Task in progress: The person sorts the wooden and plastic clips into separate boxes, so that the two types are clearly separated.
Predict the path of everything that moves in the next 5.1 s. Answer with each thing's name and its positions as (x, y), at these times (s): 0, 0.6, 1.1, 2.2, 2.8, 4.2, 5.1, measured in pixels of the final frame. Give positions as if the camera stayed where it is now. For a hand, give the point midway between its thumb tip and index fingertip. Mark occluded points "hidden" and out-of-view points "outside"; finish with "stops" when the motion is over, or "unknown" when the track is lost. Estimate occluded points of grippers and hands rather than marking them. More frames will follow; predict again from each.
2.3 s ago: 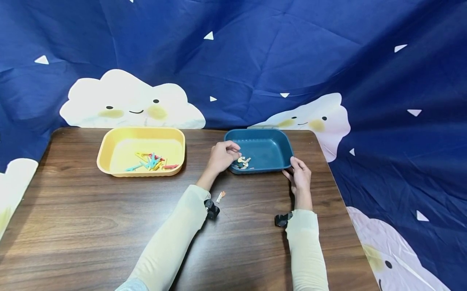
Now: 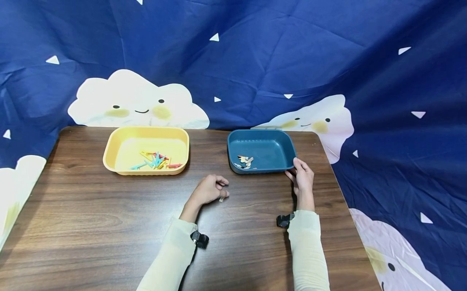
small wooden clip with orange decoration: (223, 196) (223, 194) (224, 193) (228, 184) (229, 179) (242, 160) (244, 153)
left hand: (234, 189) (233, 189) (234, 188) (235, 180) (236, 175) (247, 157) (251, 147)

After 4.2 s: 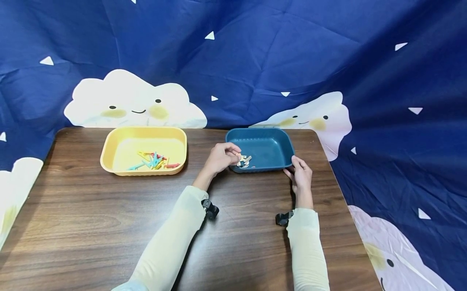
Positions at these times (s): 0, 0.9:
left hand: (245, 156) (248, 146)

